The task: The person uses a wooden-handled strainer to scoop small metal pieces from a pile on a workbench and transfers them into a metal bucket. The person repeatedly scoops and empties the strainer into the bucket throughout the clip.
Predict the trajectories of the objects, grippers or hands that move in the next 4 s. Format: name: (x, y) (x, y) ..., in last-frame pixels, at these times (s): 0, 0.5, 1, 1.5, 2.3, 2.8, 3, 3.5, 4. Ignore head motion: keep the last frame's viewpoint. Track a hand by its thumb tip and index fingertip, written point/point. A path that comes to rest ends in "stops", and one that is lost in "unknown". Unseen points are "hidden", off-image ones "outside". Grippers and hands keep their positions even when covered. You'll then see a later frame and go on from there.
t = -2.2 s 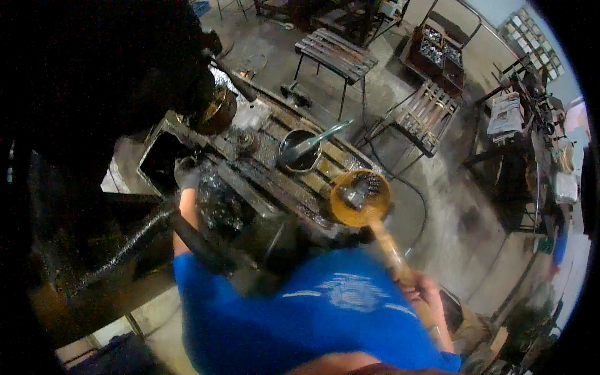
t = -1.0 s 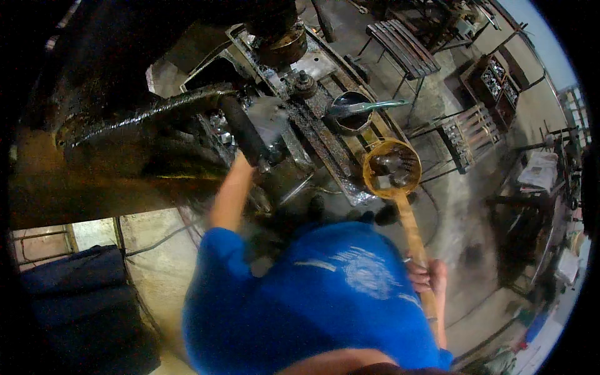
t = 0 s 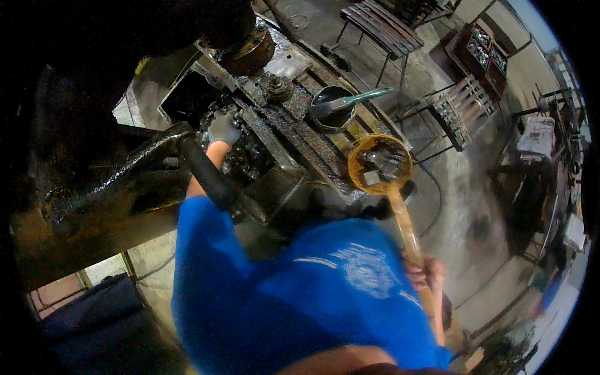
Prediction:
left hand: (235, 130)/(232, 114) (234, 129)/(229, 114) (225, 119)/(215, 108) (348, 160)/(347, 139) (296, 125)/(292, 116) (246, 124)/(241, 107) (250, 118)/(245, 108) (252, 129)/(246, 113) (251, 128)/(245, 111)
right hand: (432, 259)/(406, 254) (429, 260)/(403, 253) (439, 254)/(412, 251) (436, 250)/(412, 249) (438, 245)/(412, 245) (442, 246)/(412, 245) (441, 248)/(411, 246) stops

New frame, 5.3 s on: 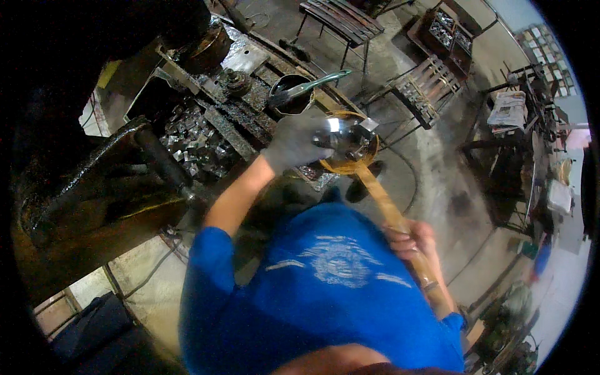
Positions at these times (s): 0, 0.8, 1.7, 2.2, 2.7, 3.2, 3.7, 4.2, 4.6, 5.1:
wooden-handled wire strainer: (366, 175) (363, 173) (362, 171) (364, 171) (372, 179) (371, 176) (371, 175) (376, 180) (376, 182) (370, 176)
bunch of small square metal pieces: (350, 141) (348, 141) (347, 141) (347, 140) (361, 134) (364, 137) (364, 139) (370, 135) (369, 133) (366, 146)
left hand: (329, 148)/(335, 128) (321, 131)/(320, 117) (214, 146)/(207, 129) (205, 142)/(199, 137) (361, 172)/(377, 161) (357, 164)/(363, 145) (358, 145)/(367, 122) (374, 160)/(379, 145) (376, 160)/(376, 152) (369, 130)/(369, 126)
right hand: (410, 222)/(388, 223) (423, 213)/(390, 220) (419, 217)/(389, 221) (412, 218)/(387, 221) (414, 215)/(391, 217) (409, 215)/(389, 215) (413, 209)/(390, 215) (419, 211)/(390, 215) (412, 216)/(389, 215) (415, 212)/(383, 215)

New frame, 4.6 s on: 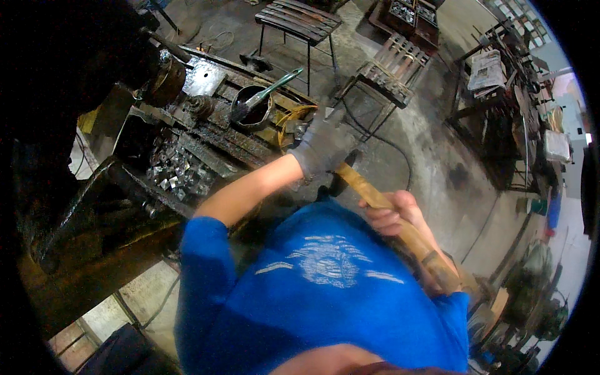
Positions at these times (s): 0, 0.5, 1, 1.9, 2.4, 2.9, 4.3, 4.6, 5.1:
wooden-handled wire strainer: (344, 171) (337, 166) (330, 164) (369, 196) (382, 183) (370, 233) (332, 245) (325, 249) (338, 236)
bunch of small square metal pieces: (328, 124) (325, 137) (307, 138) (366, 156) (403, 165) (394, 237) (355, 244) (351, 247) (359, 241)
metal bucket: hidden hidden hidden (447, 337) (447, 337) (447, 337) (400, 259) (385, 265) (385, 260)
left hand: (345, 149)/(343, 141) (325, 120)/(324, 116) (321, 195)/(319, 191) (384, 213)/(397, 202) (375, 201)/(378, 210) (374, 215)/(369, 217) (382, 247)/(386, 253) (377, 252)/(381, 257) (385, 249)/(387, 253)
right hand: (390, 197)/(364, 201) (391, 192)/(359, 203) (391, 219)/(374, 215) (383, 286)/(374, 269) (346, 227)/(348, 221) (309, 228)/(323, 226) (309, 248)/(310, 242) (306, 250)/(306, 243) (317, 244)/(321, 240)

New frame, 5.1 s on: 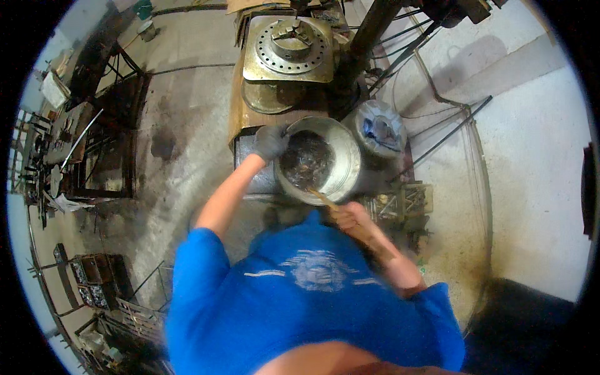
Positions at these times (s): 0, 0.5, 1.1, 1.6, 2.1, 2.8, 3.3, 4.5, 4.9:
wooden-handled wire strainer: (319, 195) (333, 186) (319, 184) (334, 185) (321, 182) (328, 190) (326, 179) (318, 178) (331, 184)
bunch of small square metal pieces: (305, 169) (314, 162) (308, 156) (316, 161) (307, 156) (309, 163) (308, 157) (302, 151) (317, 159)
metal bucket: (318, 160) (321, 164) (318, 154) (322, 158) (318, 149) (305, 156) (297, 152) (291, 147) (290, 144)
right hand: (343, 208)/(337, 208) (345, 210)/(343, 210) (343, 210)/(336, 211) (350, 209)/(345, 207) (341, 206)/(335, 210) (351, 196)/(341, 199) (348, 192)/(339, 196) (343, 182)/(332, 188) (375, 225)/(361, 219)

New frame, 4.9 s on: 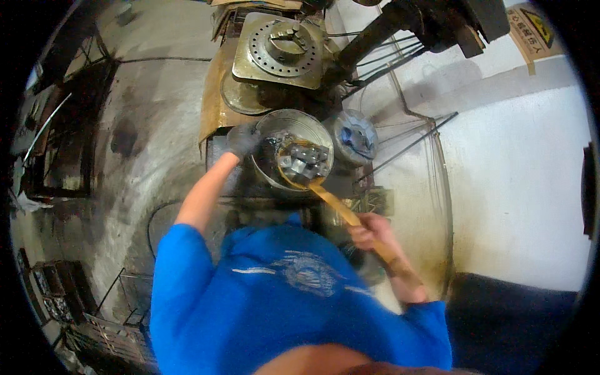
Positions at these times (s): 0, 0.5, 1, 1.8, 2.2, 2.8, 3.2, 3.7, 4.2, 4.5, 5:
right hand: (361, 226)/(347, 221) (369, 249)/(348, 241) (369, 240)/(348, 237) unknown

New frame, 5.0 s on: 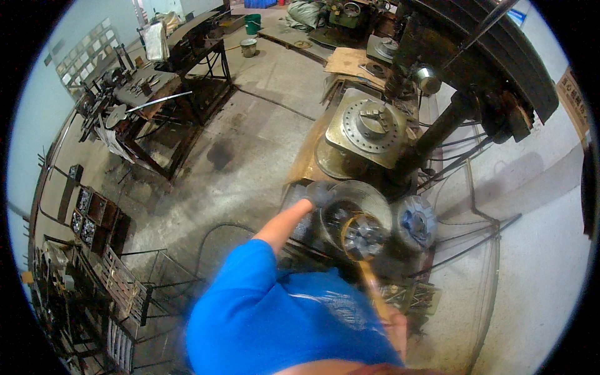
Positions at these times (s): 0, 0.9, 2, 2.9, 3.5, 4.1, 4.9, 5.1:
wooden-handled wire strainer: (365, 265) (364, 264) (384, 244) (394, 243) (390, 244) (400, 248) (388, 218) (344, 208)
bunch of small square metal pieces: (363, 236) (362, 235) (381, 210) (388, 207) (383, 211) (383, 214) (372, 184) (318, 180)
left hand: (335, 191)/(333, 185) (336, 189)/(330, 184) (399, 244)/(414, 256) (422, 252)/(434, 258) (418, 256)/(430, 263) (422, 250)/(431, 254) (419, 224)/(424, 223) (378, 210)/(389, 206)
right hand: (394, 318)/(376, 306) (386, 320)/(378, 305) (417, 302)/(393, 285) (432, 305)/(411, 294) (422, 306)/(403, 295) (441, 286)/(416, 282) (446, 285)/(421, 273) (412, 271)/(388, 259)

